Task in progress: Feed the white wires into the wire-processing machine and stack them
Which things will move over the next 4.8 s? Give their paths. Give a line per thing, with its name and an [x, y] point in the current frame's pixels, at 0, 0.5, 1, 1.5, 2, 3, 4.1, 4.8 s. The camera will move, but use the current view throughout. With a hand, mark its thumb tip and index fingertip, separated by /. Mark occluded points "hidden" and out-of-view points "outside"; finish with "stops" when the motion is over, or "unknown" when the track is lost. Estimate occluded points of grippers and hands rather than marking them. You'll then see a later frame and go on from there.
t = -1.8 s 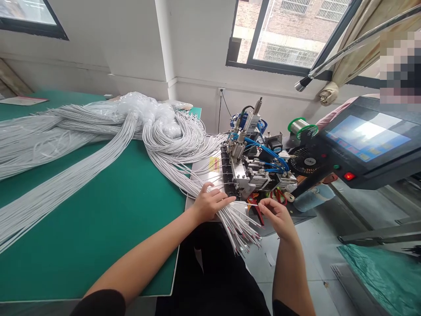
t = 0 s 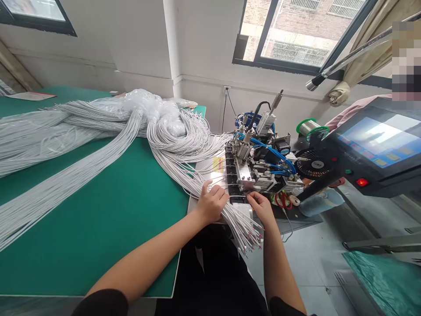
white wire: hidden hidden hidden [247, 217] [251, 209] [243, 199] [237, 196] hidden
left hand: [221, 201]/[227, 199] [221, 199]/[226, 199] [220, 201]/[228, 198] [226, 202]/[233, 200] [229, 201]/[238, 204] [227, 202]/[236, 201] [222, 200]/[223, 203] [221, 199]/[228, 200]
right hand: [247, 196]/[249, 202] [247, 195]/[250, 202] [258, 203]/[256, 209] [262, 223]/[260, 233] [267, 211]/[268, 217] [255, 194]/[254, 197] [247, 196]/[249, 201] [261, 227]/[259, 234]

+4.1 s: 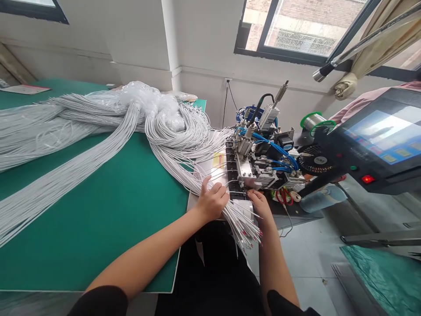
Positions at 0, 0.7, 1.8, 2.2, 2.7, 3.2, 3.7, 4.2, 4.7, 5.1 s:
white wire: hidden [248, 220] [244, 198] [240, 194] [239, 193] [238, 193] hidden hidden hidden hidden
white wire: hidden hidden hidden hidden hidden hidden [247, 206] [245, 200] [242, 194] [241, 193]
left hand: [222, 196]/[223, 200] [222, 196]/[229, 196] [228, 198]/[233, 199] [225, 193]/[231, 194] [222, 194]/[230, 193] [221, 196]/[229, 194] [224, 196]/[231, 198] [227, 197]/[234, 197] [227, 196]/[230, 196] [227, 195]/[232, 194]
right hand: [247, 192]/[250, 197] [262, 224]/[259, 231] [259, 196]/[254, 193] [249, 196]/[249, 196] [248, 192]/[249, 198] [248, 193]/[249, 199] [260, 210]/[259, 215] [258, 201]/[257, 203] [257, 189]/[255, 194] [250, 193]/[250, 197]

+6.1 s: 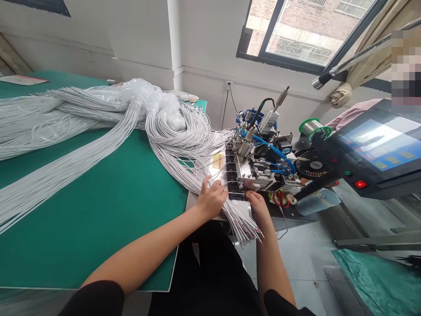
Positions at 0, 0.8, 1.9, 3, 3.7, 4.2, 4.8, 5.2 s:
white wire: hidden [240, 203] [243, 195] [237, 191] [237, 194] hidden hidden hidden
right hand: [246, 194]/[248, 198] [251, 207]/[249, 208] [253, 197]/[253, 198] [247, 194]/[247, 199] [246, 193]/[249, 199] [252, 198]/[252, 204] [236, 213]/[238, 214] [234, 207]/[234, 210]

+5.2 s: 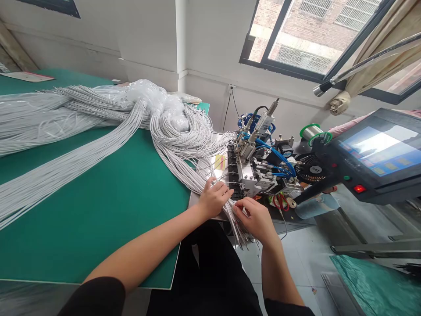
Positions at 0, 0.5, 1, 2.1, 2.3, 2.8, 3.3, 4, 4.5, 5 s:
white wire: [232, 203] [244, 193] [241, 198] [240, 195] [240, 195] hidden hidden hidden hidden hidden
white wire: hidden hidden hidden hidden hidden hidden [236, 203] [239, 195] stops
right hand: [237, 207]/[236, 210] [258, 195]/[257, 200] [252, 191]/[250, 196] [247, 195]/[250, 201] [247, 195]/[250, 201] [255, 200]/[253, 204] [244, 208]/[240, 208] [252, 193]/[246, 191] [249, 197]/[248, 200] [248, 194]/[249, 200]

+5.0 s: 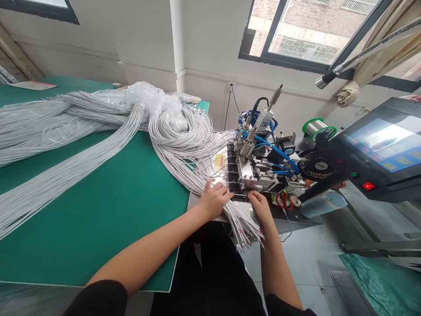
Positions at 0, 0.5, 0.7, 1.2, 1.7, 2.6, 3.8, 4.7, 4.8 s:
white wire: hidden hidden hidden [245, 217] [255, 205] [242, 199] [238, 195] hidden hidden
left hand: [223, 197]/[232, 194] [221, 197]/[231, 194] [222, 196]/[231, 195] [226, 196]/[233, 197] [232, 206]/[244, 204] [225, 197]/[227, 201] [222, 196]/[227, 196] [225, 197]/[229, 196] [224, 198]/[230, 199]
right hand: [249, 194]/[250, 200] [251, 196]/[251, 202] [257, 199]/[256, 205] [257, 227]/[254, 231] [269, 206]/[266, 206] [258, 198]/[252, 196] [250, 196]/[250, 201] [248, 224]/[249, 228] [251, 218]/[250, 222]

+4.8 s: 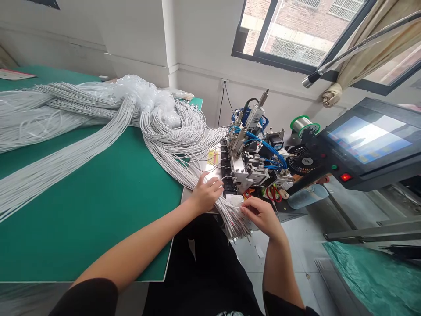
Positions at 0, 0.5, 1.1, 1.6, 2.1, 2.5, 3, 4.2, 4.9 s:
white wire: [233, 205] [233, 190] [234, 187] [232, 189] [232, 187] [231, 188] hidden hidden hidden
white wire: hidden hidden hidden hidden hidden hidden [239, 207] [233, 187] [230, 187]
right hand: [242, 208]/[242, 212] [243, 188]/[244, 193] [246, 188]/[246, 191] [243, 184]/[242, 189] [241, 188]/[242, 192] [241, 187]/[241, 193] [251, 208]/[250, 215] [243, 187]/[241, 191] [241, 189]/[241, 195]

